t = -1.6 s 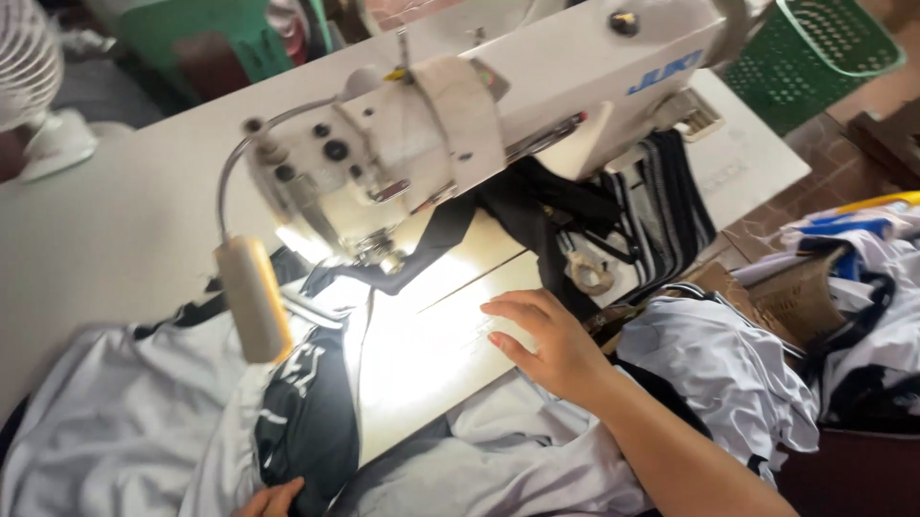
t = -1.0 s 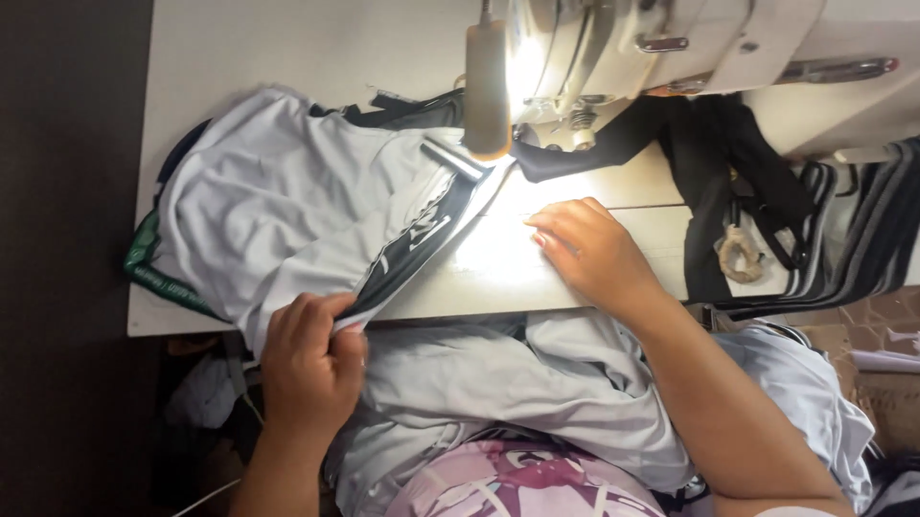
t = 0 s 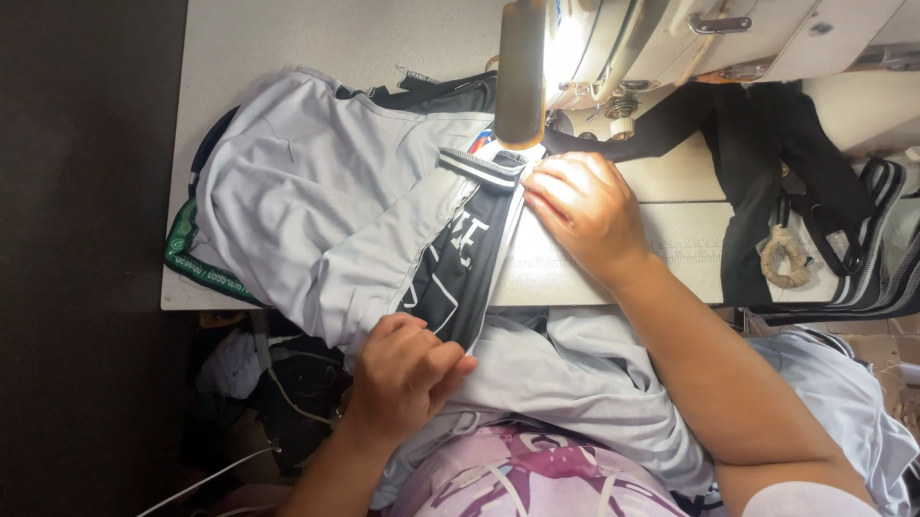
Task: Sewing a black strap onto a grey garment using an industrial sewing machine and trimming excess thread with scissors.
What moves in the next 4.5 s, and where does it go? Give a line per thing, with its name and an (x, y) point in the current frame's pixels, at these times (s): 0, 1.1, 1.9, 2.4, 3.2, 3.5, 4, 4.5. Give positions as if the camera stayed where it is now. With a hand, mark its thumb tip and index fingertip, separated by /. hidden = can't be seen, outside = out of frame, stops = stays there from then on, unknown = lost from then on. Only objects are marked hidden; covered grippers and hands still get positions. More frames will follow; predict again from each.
grey jersey garment with black printed panel: (345, 208) (361, 189) stops
left hand: (469, 362)/(452, 356) (528, 207)/(530, 193) (573, 253)/(537, 239) (529, 260)/(523, 260) (518, 248)/(511, 252) (517, 251)/(508, 254) (518, 249)/(512, 252) (503, 209)/(493, 205)
right hand: (524, 188)/(528, 184) (570, 228)/(554, 221) (651, 172)/(633, 155) (545, 185)/(544, 179) (534, 190)/(537, 191) (530, 192)/(534, 192) (527, 199)/(531, 200) (556, 236)/(559, 230)

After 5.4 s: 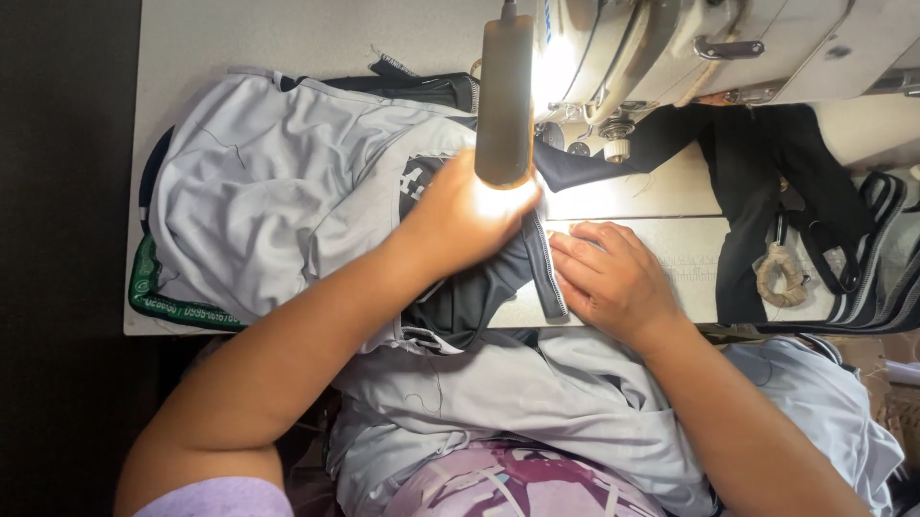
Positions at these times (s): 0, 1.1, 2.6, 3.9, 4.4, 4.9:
grey jersey garment with black printed panel: (338, 208) (336, 212) (341, 215) (329, 222) (326, 222) (320, 231)
long black fabric strap: (737, 169) (737, 169) (737, 169) (723, 151) (725, 143) (639, 345)
left hand: (524, 201)/(520, 185) (533, 287)/(534, 217) (519, 284)/(532, 216) (524, 288)/(534, 219) (527, 290)/(533, 222) (527, 270)/(522, 203)
right hand: (554, 268)/(548, 252) (524, 360)/(527, 354) (523, 304)/(538, 240) (697, 165)/(740, 133) (735, 143)/(736, 146) (749, 482)/(752, 448)

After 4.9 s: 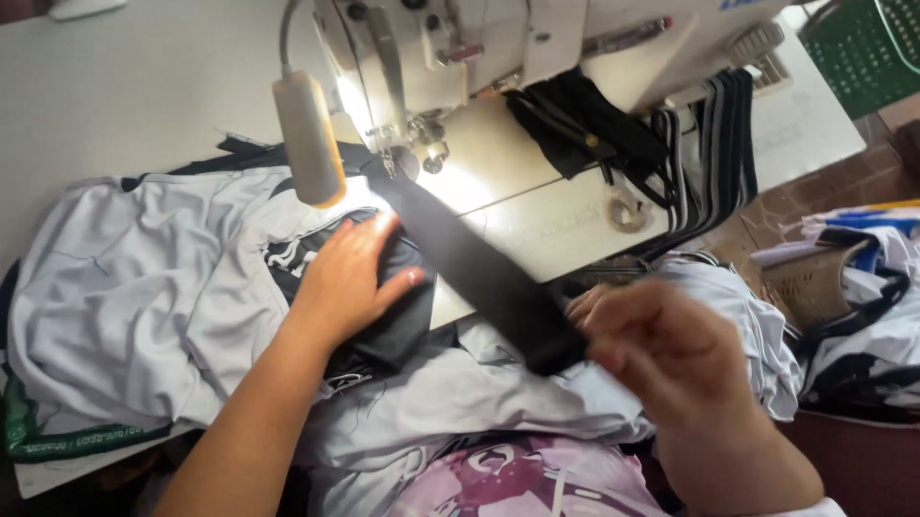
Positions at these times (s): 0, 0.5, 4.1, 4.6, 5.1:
long black fabric strap: (496, 287) (394, 408) (414, 339) stops
left hand: (420, 273)/(397, 219) (395, 264)/(407, 210) (401, 252)/(410, 219) stops
right hand: (597, 354)/(595, 329) outside/(425, 510) unknown

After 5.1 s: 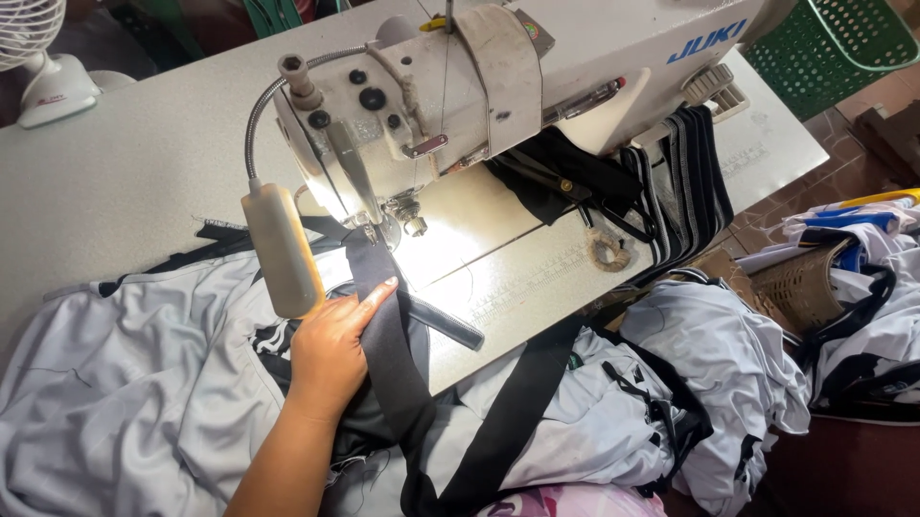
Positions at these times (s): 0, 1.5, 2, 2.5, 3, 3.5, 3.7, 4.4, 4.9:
grey jersey garment with black printed panel: (187, 399) (199, 396) (200, 386) (204, 383) (202, 382) (203, 380) (203, 378) (199, 371) (200, 368)
long black fabric strap: (407, 409) (408, 448) (400, 443) (408, 432) (407, 432) (408, 428) (409, 427) (407, 420) (425, 418)
left hand: (385, 320)/(391, 285) (378, 313)/(382, 280) (366, 314)/(377, 289) (385, 332)/(400, 301) (380, 339)/(402, 308) (382, 348)/(403, 308) (382, 354)/(403, 308) (377, 337)/(393, 291) (371, 312)/(377, 264)
right hand: (715, 511)/outside (435, 325)/(417, 292) (407, 375)/(398, 323) (416, 368)/(417, 330) (415, 366)/(413, 330) (415, 360)/(404, 318) (415, 358)/(404, 320) (407, 328)/(398, 302) (393, 288)/(388, 269)

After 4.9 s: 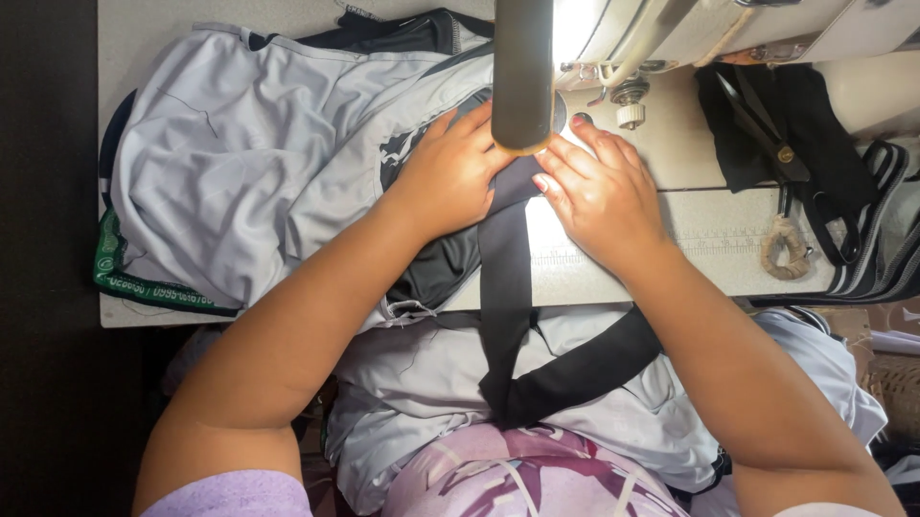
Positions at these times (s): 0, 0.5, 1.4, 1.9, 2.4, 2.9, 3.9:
long black fabric strap: (503, 323) (508, 325) (522, 318) (524, 318) (526, 316) stops
left hand: (493, 195)/(524, 145) (488, 171)/(536, 125) (515, 162)/(527, 168) (517, 166)/(539, 167) (518, 160)/(539, 159) (511, 168)/(537, 156) (510, 162)/(539, 148)
right hand: (537, 178)/(539, 155) (547, 163)/(546, 148) (535, 212)/(535, 173) (538, 206)/(540, 172) (540, 185)/(544, 159) stops

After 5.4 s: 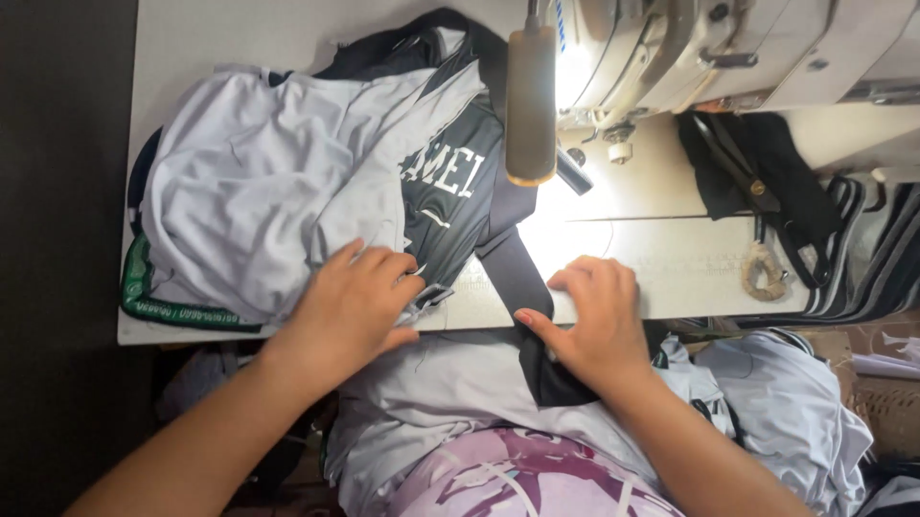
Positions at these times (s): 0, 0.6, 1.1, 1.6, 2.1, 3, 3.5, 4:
grey jersey garment with black printed panel: (316, 187) (373, 254) (375, 242) (337, 214) (332, 214) (329, 222) (328, 226) (315, 228)
long black fabric strap: (529, 316) (591, 339) (456, 337) (475, 304) (463, 290) (502, 304) (508, 298) (523, 328)
left hand: (419, 337)/(418, 293) (534, 250)/(551, 221) (366, 233)/(390, 170) (467, 241)/(480, 191) (477, 243)/(498, 231) (521, 217)/(522, 155) (495, 207)/(508, 165) (484, 228)/(534, 201)
right hand: (535, 303)/(556, 288) (601, 440)/(595, 447) (530, 344)/(525, 305) (521, 308)/(522, 265) (505, 293)/(503, 249) (532, 287)/(536, 255) (541, 268)/(549, 261) (523, 401)/(547, 392)

